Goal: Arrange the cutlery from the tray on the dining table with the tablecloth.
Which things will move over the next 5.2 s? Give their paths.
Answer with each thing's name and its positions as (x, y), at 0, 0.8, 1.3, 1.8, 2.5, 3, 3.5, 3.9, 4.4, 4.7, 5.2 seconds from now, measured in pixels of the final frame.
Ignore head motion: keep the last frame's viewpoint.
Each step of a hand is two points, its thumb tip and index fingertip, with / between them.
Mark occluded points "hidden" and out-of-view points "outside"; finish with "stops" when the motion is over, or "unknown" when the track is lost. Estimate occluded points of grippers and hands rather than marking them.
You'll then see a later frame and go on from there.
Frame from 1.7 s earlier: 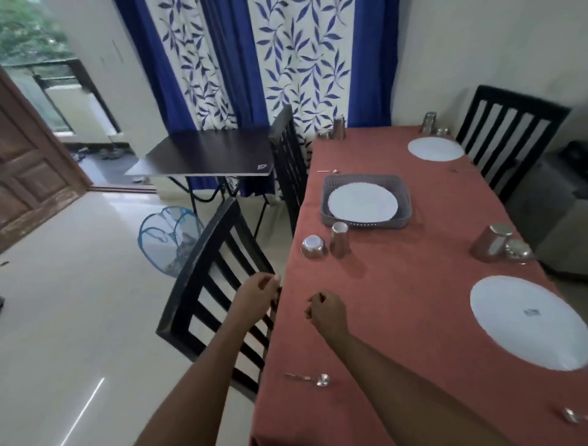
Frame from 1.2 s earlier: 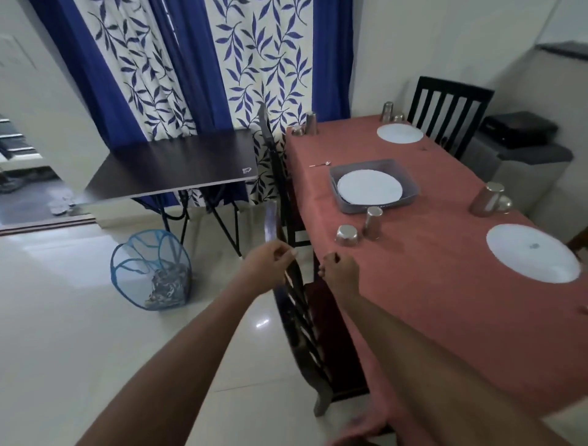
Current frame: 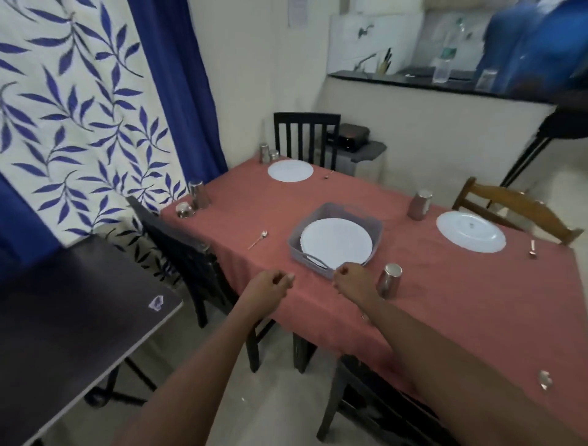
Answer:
plain white plate: (336, 243) (336, 243) (335, 244) (334, 240) (325, 198) (353, 201) (446, 260) (474, 322) (455, 334) (457, 335) (449, 312)
left hand: (292, 273)/(290, 288) (298, 198)/(292, 212) (302, 201)/(292, 211) (307, 198)/(298, 209) (310, 189)/(306, 200) (338, 166)/(339, 178) (458, 198)/(443, 213) (505, 271)/(476, 269) (473, 299)/(456, 292) (472, 297)/(456, 302) (438, 246)/(440, 258)
right hand: (340, 275)/(335, 282) (299, 243)/(320, 235) (309, 253)/(319, 245) (310, 252)/(316, 248) (332, 194)/(329, 195) (370, 204)/(372, 204) (465, 295)/(468, 297) (490, 358)/(493, 369) (475, 365)/(470, 378) (464, 367)/(461, 371) (450, 275)/(452, 266)

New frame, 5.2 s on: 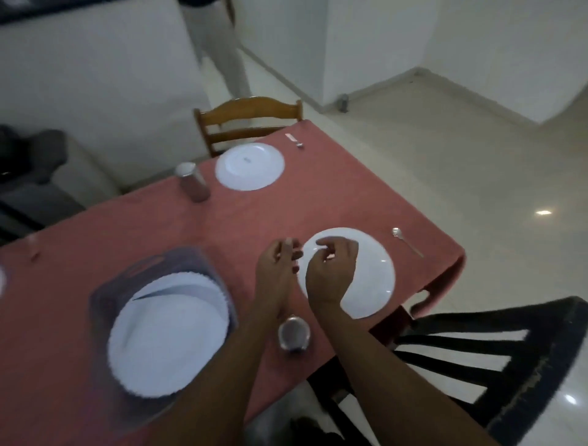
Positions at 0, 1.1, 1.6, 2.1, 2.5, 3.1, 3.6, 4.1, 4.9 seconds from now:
scalloped white plate with blue sticker: (168, 333) (183, 319) (92, 307) (24, 387) outside outside outside outside outside
left hand: (289, 239)/(299, 245) (9, 437)/(47, 433) outside/(12, 424) outside outside outside outside outside (89, 305)/(87, 296)
right hand: (326, 254)/(319, 245) (166, 382)/(163, 345) (90, 333)/(98, 329) outside outside outside outside outside (180, 360)/(168, 379)

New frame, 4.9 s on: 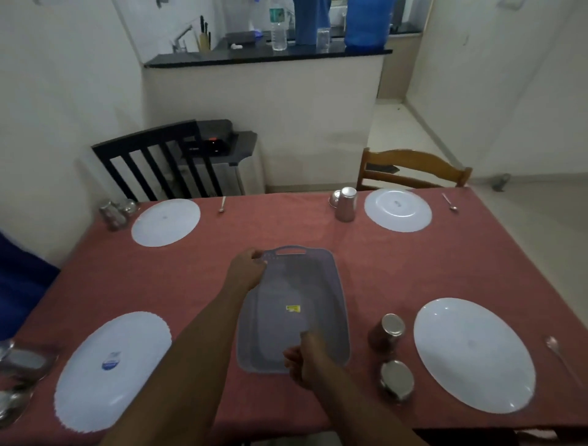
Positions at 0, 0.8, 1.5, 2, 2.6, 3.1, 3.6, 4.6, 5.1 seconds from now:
gray plastic basket tray: (293, 309) (296, 308) (295, 312) (305, 291) (254, 306) outside outside outside (265, 321)
left hand: (264, 263)/(262, 256) (291, 258)/(289, 239) (284, 249)/(288, 249) (295, 236)/(294, 225) (237, 233)/(225, 208) outside unknown
right hand: (303, 339)/(291, 348) (290, 357)/(279, 369) (284, 371)/(282, 367) (293, 353)/(291, 352) (266, 400)/(268, 405) outside outside outside unknown

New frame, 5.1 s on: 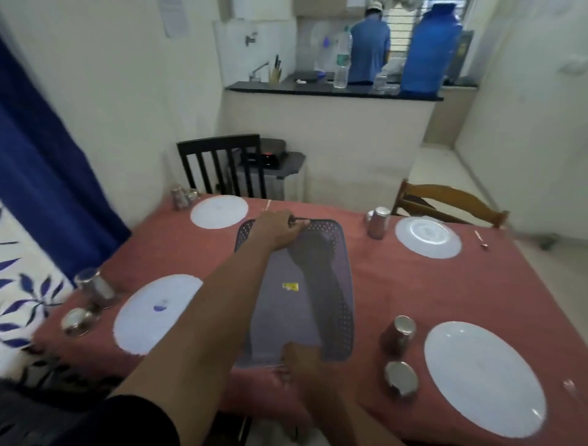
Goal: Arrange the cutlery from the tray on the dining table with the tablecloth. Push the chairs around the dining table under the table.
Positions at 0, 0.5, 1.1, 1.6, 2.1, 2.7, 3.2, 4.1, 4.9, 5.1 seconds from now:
gray plastic basket tray: (294, 290) (315, 306) (312, 300) stops
black slatted chair: (55, 409) (55, 409) (55, 409) (55, 409) (55, 409) (104, 439) (130, 386) (151, 396) (126, 381) (126, 381)
left hand: (308, 222)/(290, 228) (333, 246)/(318, 241) (333, 270)/(320, 277) (308, 281)/(298, 298) (138, 311)/(145, 315) outside/(83, 412) (101, 388)/(106, 363) (89, 427)/(94, 402) outside/(355, 440) outside

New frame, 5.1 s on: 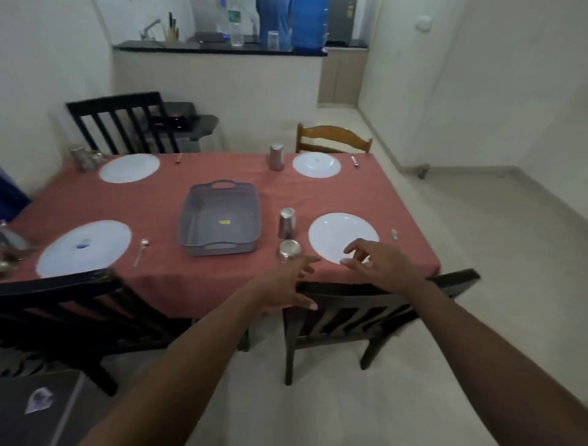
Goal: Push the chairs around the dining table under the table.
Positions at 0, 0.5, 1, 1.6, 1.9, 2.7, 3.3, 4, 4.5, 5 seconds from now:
black slatted chair: (367, 310) (371, 308) (359, 297) (360, 303) (353, 253) stops
brown wooden chair: (334, 139) (334, 139) (334, 139) (334, 139) (334, 139) (334, 139) (334, 139) (336, 141) (329, 153) (326, 158)
left hand: (315, 309)/(318, 260) (336, 304)/(333, 285) (316, 289)/(309, 277) (370, 267)/(363, 257) (405, 234)/(396, 233) (432, 173)/(428, 175) (401, 142)/(398, 143) (354, 111)/(338, 124) (347, 129)/(340, 140) (341, 127)/(339, 136)
right hand: (343, 261)/(347, 252) (416, 301)/(413, 280) (397, 288)/(394, 269) (397, 297)/(397, 278) (428, 258)/(423, 256) (454, 176)/(454, 178) (419, 132)/(416, 134) (357, 109)/(358, 111) (331, 111)/(329, 115) (315, 131)/(309, 138)

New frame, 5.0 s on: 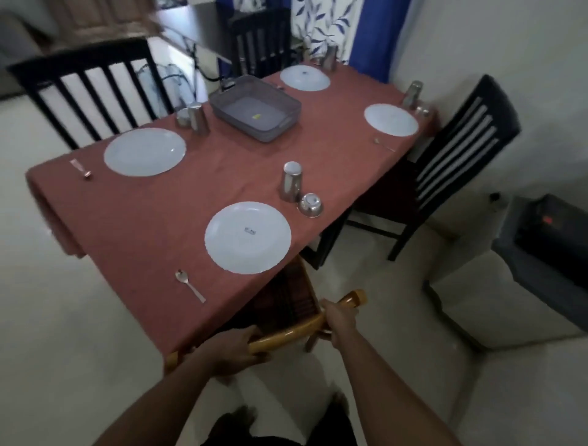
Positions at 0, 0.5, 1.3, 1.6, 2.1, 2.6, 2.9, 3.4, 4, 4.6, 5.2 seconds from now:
brown wooden chair: (280, 336) (278, 336) (308, 285) (307, 271) (300, 282) (301, 281) (285, 289) (285, 289) hidden hidden hidden
black slatted chair: (459, 152) (459, 152) (459, 152) (459, 152) (459, 152) (459, 152) (459, 152) (459, 152) (478, 129) (463, 134) (466, 134)
left hand: (272, 357)/(266, 344) (277, 352)/(270, 339) (317, 284)/(306, 281) (310, 268)/(303, 264) (308, 275)/(296, 268) (324, 276)/(304, 262) (371, 220)/(353, 218) (483, 168)/(468, 160) (568, 92)/(522, 109) (519, 123)/(512, 122) (524, 130)/(516, 126)
right hand: (314, 298)/(328, 311) (325, 309)/(343, 310) (333, 241)/(342, 243) (333, 222)/(343, 223) (336, 231)/(347, 231) (333, 224)/(340, 232) (381, 216)/(379, 235) (482, 122)/(475, 140) (506, 82)/(511, 85) (499, 107)/(508, 88) (502, 108)/(512, 92)

